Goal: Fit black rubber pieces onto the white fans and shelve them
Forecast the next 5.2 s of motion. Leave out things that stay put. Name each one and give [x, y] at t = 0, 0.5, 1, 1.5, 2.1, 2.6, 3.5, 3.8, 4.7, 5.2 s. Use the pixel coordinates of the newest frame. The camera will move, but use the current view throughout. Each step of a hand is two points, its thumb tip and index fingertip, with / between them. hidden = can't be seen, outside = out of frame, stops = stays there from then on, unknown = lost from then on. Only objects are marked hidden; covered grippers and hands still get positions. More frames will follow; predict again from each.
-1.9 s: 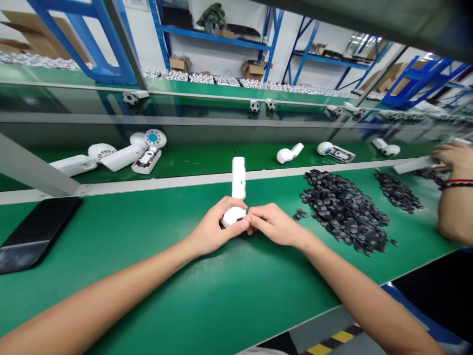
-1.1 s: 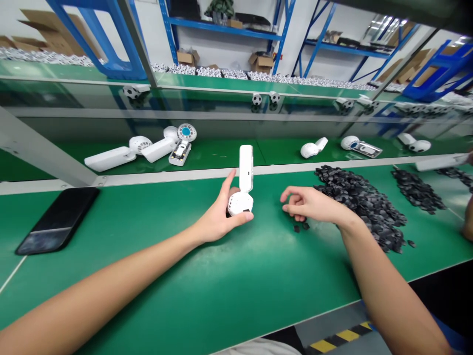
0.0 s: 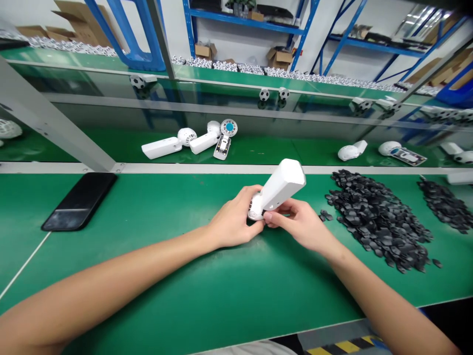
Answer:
white handheld fan: [276, 190] [268, 206] [271, 205] [271, 205] [272, 207] [266, 177] [278, 204] [275, 202] [239, 143] [266, 139]
white handheld fan: [170, 144] [170, 144] [170, 144] [170, 144] [170, 144] [170, 144] [170, 144] [170, 144] [170, 144] [359, 137]
black rubber piece: [264, 213] [274, 209] [271, 215] [270, 217] hidden hidden hidden hidden hidden hidden
left hand: [264, 221]/[265, 192] [267, 231]/[254, 213] [268, 220]/[266, 215] [267, 221]/[265, 221] [271, 231]/[264, 200] [264, 218]/[262, 196] [275, 244]/[264, 219] [273, 239]/[266, 216] [225, 145]/[214, 136] [310, 152]/[303, 140]
right hand: [267, 214]/[268, 213] [276, 211]/[277, 224] [273, 217]/[274, 229] [272, 219]/[273, 230] [285, 196]/[284, 209] [279, 210]/[279, 218] [262, 230]/[262, 231] [259, 227]/[264, 230] [328, 208]/[328, 207] [310, 205]/[314, 205]

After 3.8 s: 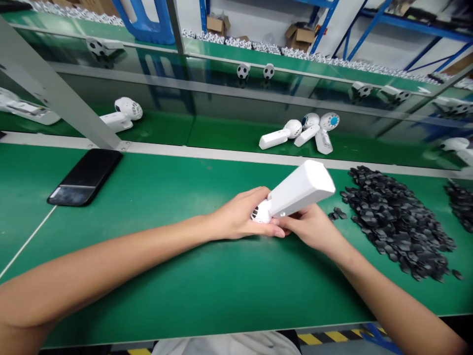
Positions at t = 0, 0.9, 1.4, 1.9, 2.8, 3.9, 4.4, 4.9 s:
white handheld fan: [293, 193] [258, 122] [293, 118] stops
white handheld fan: [281, 135] [281, 135] [299, 134] [276, 198] [265, 204] [262, 205] [258, 205] [269, 189]
left hand: [285, 233]/[277, 208] [237, 128]/[225, 117] [330, 143]/[323, 128] [357, 183]/[337, 215] [293, 166]/[288, 168] [313, 194]/[301, 176] [308, 188]/[301, 179] [323, 191]/[312, 161]
right hand: [269, 218]/[273, 221] [344, 205]/[344, 204] [323, 200]/[328, 201] [382, 167]/[346, 166] [312, 186]/[309, 188] [304, 193]/[305, 200] [323, 231]/[334, 239] [324, 198]/[324, 206]

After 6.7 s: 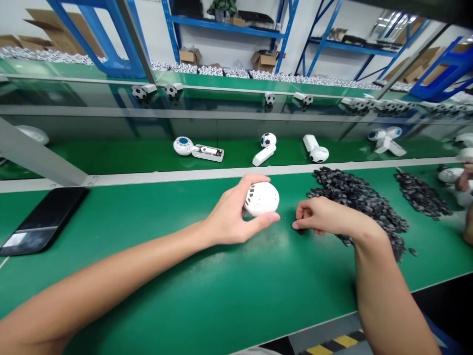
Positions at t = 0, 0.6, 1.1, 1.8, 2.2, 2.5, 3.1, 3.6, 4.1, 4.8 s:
white handheld fan: [260, 199] [252, 196] [248, 189] [247, 189] [245, 189] [246, 180] [244, 173] [244, 173] [249, 183] [252, 182]
black rubber piece: [295, 226] [278, 212] [260, 205] hidden hidden hidden hidden hidden hidden hidden
black rubber piece: hidden hidden hidden hidden hidden [280, 215] [256, 205] [254, 207] hidden hidden
left hand: [279, 220]/[272, 184] [261, 220]/[262, 188] [269, 224]/[255, 182] [264, 208]/[257, 186] [261, 209]/[256, 187] [260, 210]/[255, 184] [258, 219]/[262, 189] [267, 221]/[261, 196] [257, 202]/[259, 197] [260, 207]/[249, 168]
right hand: [294, 227]/[302, 226] [278, 218]/[278, 216] [256, 209]/[268, 213] [286, 217]/[287, 220] [296, 234]/[302, 233] [283, 217]/[279, 215] [255, 208]/[262, 210] [252, 210]/[265, 216] [296, 210]/[299, 210] [285, 200]/[285, 204]

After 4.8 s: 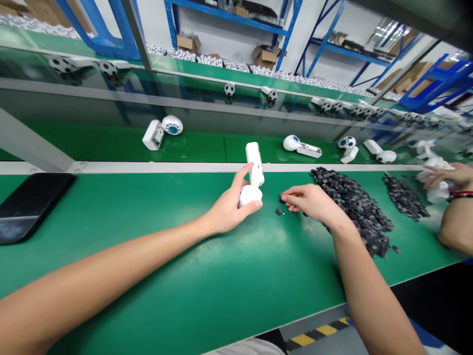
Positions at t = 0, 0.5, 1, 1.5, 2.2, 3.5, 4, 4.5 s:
white handheld fan: [253, 177] [245, 170] [257, 178] [261, 178] [253, 181] [157, 125] [328, 125] [328, 125]
white handheld fan: hidden hidden hidden hidden [5, 94] [5, 94] [59, 93] [104, 107]
black rubber piece: [282, 199] [282, 197] [262, 201] hidden hidden hidden hidden hidden
left hand: [261, 204]/[251, 164] [259, 203]/[253, 179] [260, 212]/[261, 187] [259, 211]/[262, 190] [263, 210]/[263, 194] [187, 149]/[173, 147] [111, 116]/[97, 107] [140, 123]/[129, 118]
right hand: [283, 198]/[282, 202] [281, 195]/[280, 199] [263, 200]/[265, 204] [257, 202]/[267, 206] [275, 190]/[262, 195] [277, 217]/[280, 217] [260, 193]/[255, 196] [266, 184]/[259, 190]

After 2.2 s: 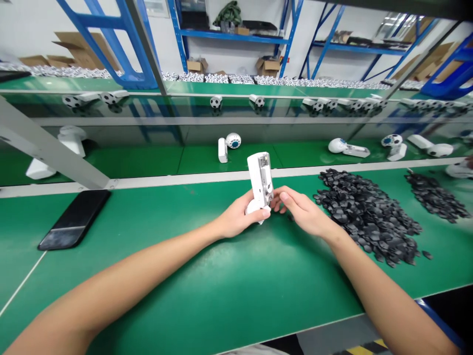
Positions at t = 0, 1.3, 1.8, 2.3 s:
white handheld fan: [260, 187] [174, 147] [319, 134] [319, 134]
white handheld fan: [72, 140] [72, 140] [103, 128] [132, 133]
left hand: [270, 214]/[270, 199] [199, 162]/[187, 160] [137, 139]/[126, 134] [159, 142]/[151, 139]
right hand: [280, 194]/[269, 200] [288, 221]/[291, 221] [268, 199]/[264, 202] [274, 189]/[267, 195]

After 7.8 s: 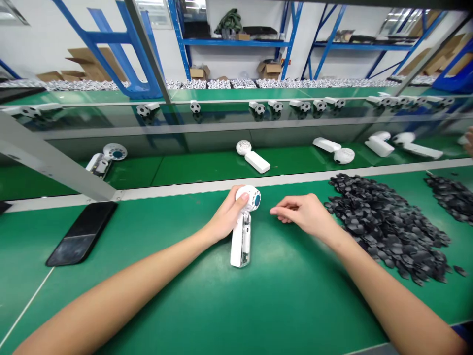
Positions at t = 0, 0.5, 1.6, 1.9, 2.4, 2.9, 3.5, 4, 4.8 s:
white handheld fan: [244, 225] [248, 229] [243, 237] [241, 237] [244, 236] stops
black rubber piece: [268, 213] [257, 212] hidden hidden hidden hidden hidden hidden hidden
handful of black rubber pieces: hidden hidden hidden [374, 214] [375, 213] [319, 211] [298, 217] [293, 215] [292, 213]
left hand: [248, 193]/[251, 192] [253, 194]/[254, 193] [260, 212]/[257, 201] [259, 215]/[255, 199] [261, 214]/[257, 200] [262, 215]/[258, 202] [263, 217]/[259, 202] stops
right hand: [271, 212]/[274, 215] [259, 214]/[260, 218] [372, 185]/[357, 186] [359, 208]/[369, 206] [373, 202]/[372, 210] [317, 191]/[319, 202] [298, 194]/[299, 203] [292, 221]/[287, 214] [296, 224]/[289, 220]

